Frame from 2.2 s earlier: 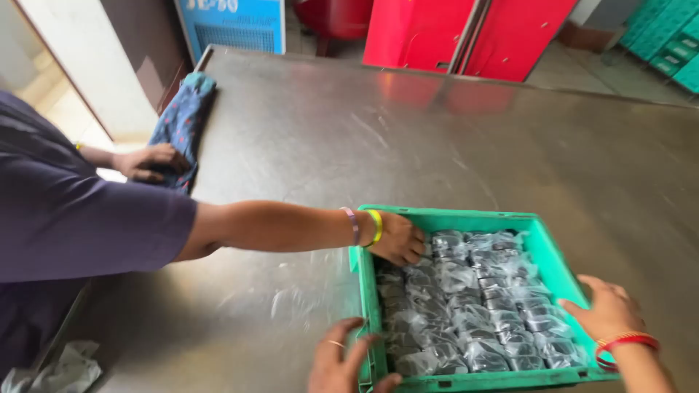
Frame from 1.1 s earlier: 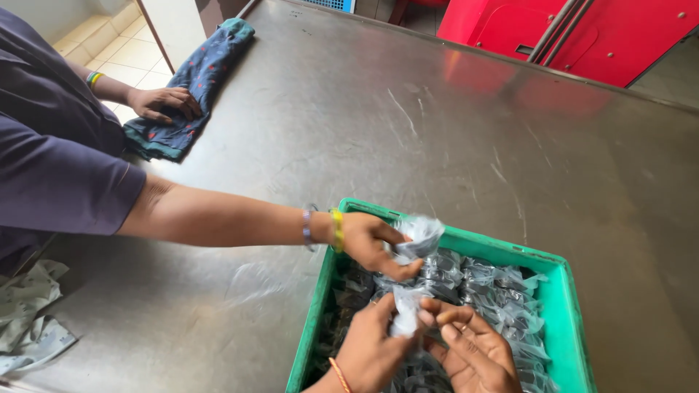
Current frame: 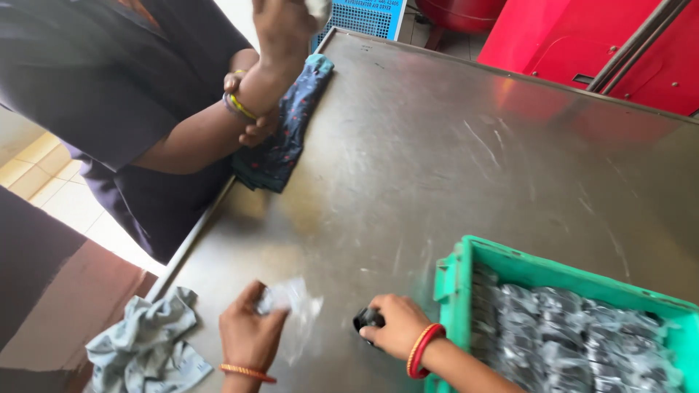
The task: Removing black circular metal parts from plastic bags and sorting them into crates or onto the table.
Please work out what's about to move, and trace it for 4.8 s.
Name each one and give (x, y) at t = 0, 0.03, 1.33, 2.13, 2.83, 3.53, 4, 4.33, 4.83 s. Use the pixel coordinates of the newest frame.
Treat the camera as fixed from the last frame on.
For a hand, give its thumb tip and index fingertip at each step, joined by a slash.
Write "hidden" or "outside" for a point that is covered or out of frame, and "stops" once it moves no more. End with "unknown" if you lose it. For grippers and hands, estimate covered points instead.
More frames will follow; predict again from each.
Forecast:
black metal ring: (368, 321) (361, 320) (366, 238) stops
black metal ring: hidden hidden (514, 304) (482, 325) (355, 356) (348, 336) (367, 283) (372, 265) (375, 262)
crumpled clear plastic bags: (291, 308) (288, 310) (392, 334) (437, 363) (326, 374) (305, 360) (314, 339) (382, 370) (410, 363)
left hand: (284, 303)/(271, 292) (280, 308)/(268, 298) (393, 332)/(411, 316) (463, 327)/(455, 334) (325, 346)/(322, 340) (302, 337)/(297, 334) (314, 357)/(312, 329) (331, 383)/(337, 355) outside/(423, 344)
right hand: (366, 330)/(372, 316) (358, 331)/(366, 320) (515, 307)/(510, 280) (500, 306)/(490, 291) (356, 356)/(359, 332) (354, 333)/(346, 312) (378, 280)/(379, 267) (379, 257)/(388, 246) (540, 334)/(555, 314)

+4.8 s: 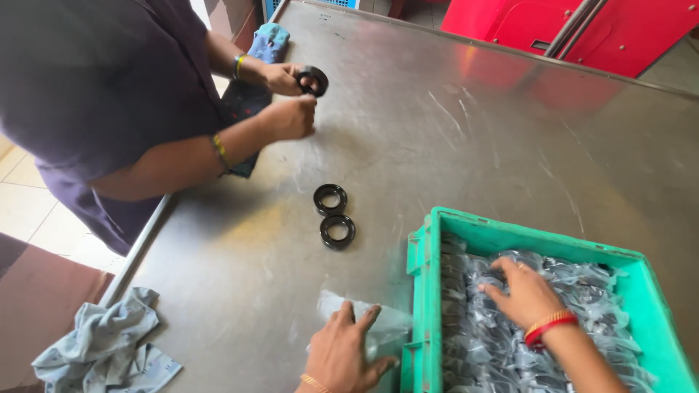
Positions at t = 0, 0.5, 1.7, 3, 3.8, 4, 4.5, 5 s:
black metal ring: hidden (476, 274) (302, 304) (284, 239) stops
black metal ring: hidden hidden hidden hidden (504, 274) (478, 296) (346, 311) (300, 309)
crumpled clear plastic bags: (366, 325) (354, 318) (284, 370) (264, 343) (392, 356) (400, 350) (319, 366) (295, 351)
left hand: (387, 362)/(378, 306) (364, 342)/(374, 327) (292, 298)/(306, 304) (254, 338)/(265, 310) (411, 319)/(410, 306) (448, 289)/(437, 282) (315, 292)/(339, 303) (295, 306)/(298, 307)
right hand: (484, 285)/(497, 266) (468, 287)/(468, 260) (308, 319)/(315, 271) (341, 210)/(343, 198) (519, 267)/(505, 257) (492, 274)/(473, 267) (341, 283)/(348, 279) (314, 298)/(305, 302)

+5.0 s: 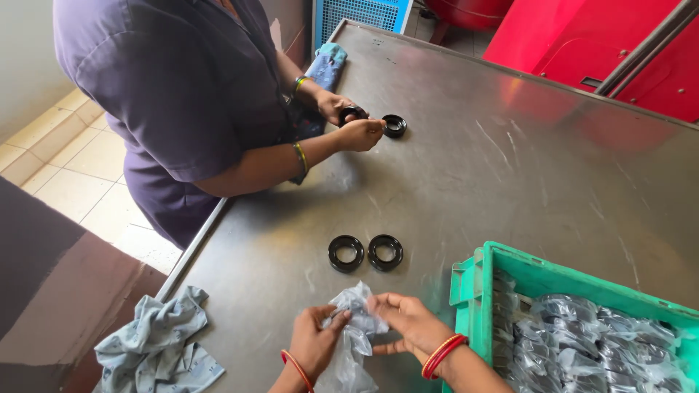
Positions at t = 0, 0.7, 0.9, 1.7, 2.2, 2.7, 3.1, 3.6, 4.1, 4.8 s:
black metal ring: (360, 313) (348, 315) (347, 309) (370, 287) (407, 243) stops
black metal ring: hidden hidden hidden hidden hidden (545, 317) (565, 317) (576, 331) (567, 344) (583, 343)
crumpled clear plastic bags: (347, 355) (334, 350) (328, 330) (328, 335) (362, 352) (450, 340) (506, 359) (531, 374) outside outside
left hand: (351, 312)/(352, 314) (323, 313)/(317, 319) (325, 310)/(316, 314) (336, 329)/(298, 330) (369, 332)/(351, 319) (439, 322)/(443, 305) (536, 318)/(532, 305) (582, 342)/(559, 323) (573, 339)/(554, 327) (537, 325)/(538, 320)
right hand: (373, 304)/(363, 308) (361, 335)/(353, 318) (364, 319)/(359, 312) (377, 277)/(364, 253) (434, 230)/(435, 209) (522, 320)/(525, 319) (577, 308)/(572, 308) (588, 327)/(574, 315) (562, 353)/(555, 328) (586, 366)/(586, 331)

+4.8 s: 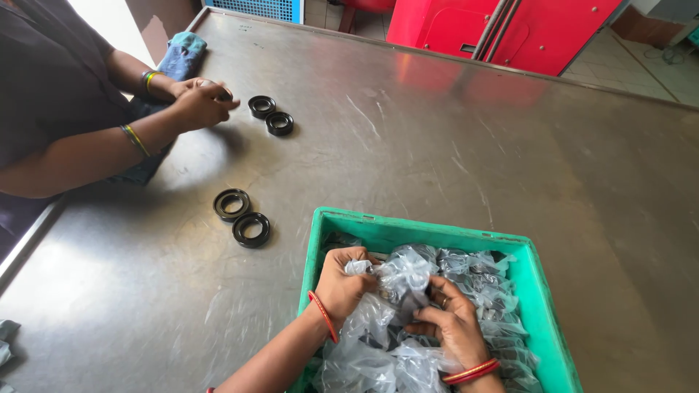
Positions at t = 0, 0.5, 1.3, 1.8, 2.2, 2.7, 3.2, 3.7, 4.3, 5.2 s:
green plastic crate of bagged parts: (428, 308) (428, 308) (473, 320) (497, 326) stops
black metal ring: (413, 289) (502, 320) (577, 251) (622, 326) (605, 326) (366, 307) (301, 278) (285, 272) stops
crumpled clear plastic bags: (377, 366) (377, 366) (377, 366) outside outside (257, 243) (238, 334) outside outside hidden
left hand: (373, 283)/(371, 278) (306, 241)/(288, 228) unknown
right hand: (425, 309)/(426, 276) (500, 320)/(502, 313) (591, 254)/(601, 256) (655, 333)/(642, 326) (639, 335)/(633, 333) (368, 328)/(373, 316) (285, 298)/(284, 296) outside outside outside

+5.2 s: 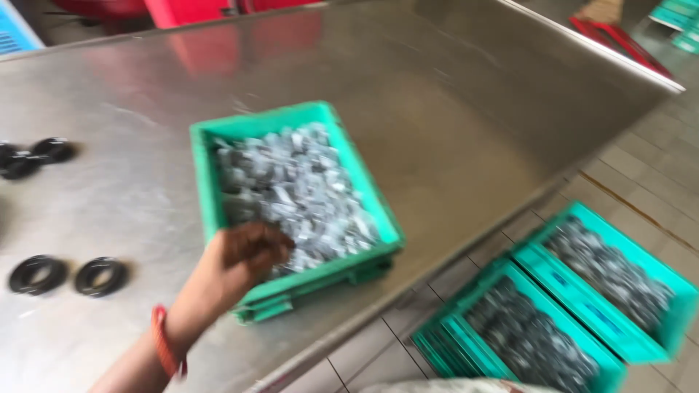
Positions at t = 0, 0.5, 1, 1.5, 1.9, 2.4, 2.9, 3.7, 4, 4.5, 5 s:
black metal ring: (100, 277) (100, 277) (100, 277) (100, 277) (100, 277) (100, 277) (100, 277) (67, 239) (48, 237) (3, 224) (3, 224)
black metal ring: hidden (294, 217) (281, 205) (297, 194) (294, 196) (299, 196) (301, 182) (107, 299) (89, 291) stops
black metal ring: hidden hidden hidden hidden hidden hidden hidden hidden hidden (283, 216) (274, 200)
crumpled clear plastic bags: hidden (294, 213) (282, 202) (296, 187) (294, 195) (295, 186) (151, 184) (83, 282) (67, 280) (218, 240) (262, 236)
left hand: (282, 257)/(288, 253) (277, 221)/(278, 213) (288, 217)/(286, 192) (292, 188)/(286, 198) (270, 177)/(271, 181) (268, 161)/(262, 182) (162, 166)/(124, 155) (93, 245)/(74, 233) (75, 244)/(55, 229) (215, 212)/(233, 186) (282, 189)/(278, 195)
right hand: (491, 374)/(500, 359) (295, 220)/(309, 210) (295, 204)/(298, 202) (316, 180)/(315, 181) (315, 211)/(304, 195) (306, 208)/(303, 201) (291, 183)/(298, 167) (120, 323)/(104, 318) (149, 259)/(136, 256) (303, 219)/(304, 216) (300, 189)/(301, 186)

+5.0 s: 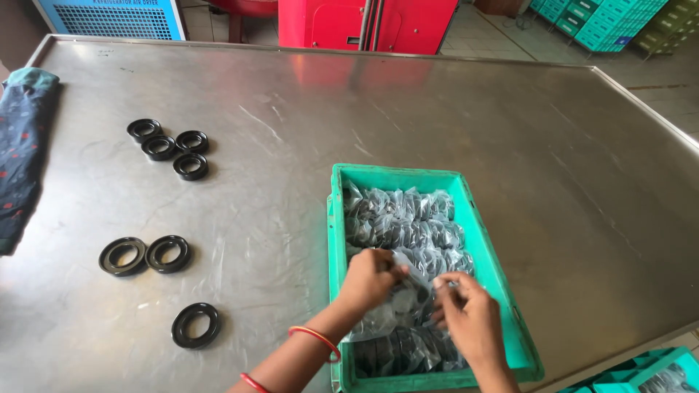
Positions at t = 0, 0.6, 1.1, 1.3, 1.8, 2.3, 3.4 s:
black metal ring: (196, 325) (196, 325) (196, 325) (196, 325) (196, 325) (201, 311) (157, 279)
black metal ring: (411, 295) (417, 298) (415, 302) (416, 308) (417, 298) (252, 376) (199, 322)
crumpled clear plastic bags: (375, 319) (373, 333) (368, 333) (375, 337) (305, 282) (195, 349) (338, 355)
left hand: (407, 274)/(400, 278) (401, 287)/(392, 282) (406, 294)/(398, 288) (398, 283)/(395, 278) (305, 238)/(293, 239) (211, 330)/(197, 315) (367, 310)/(384, 291)
right hand: (434, 286)/(432, 280) (408, 311)/(414, 281) (415, 324)/(425, 281) (410, 320)/(412, 282) (413, 306)/(419, 282) outside/(251, 382) (429, 293)/(428, 294)

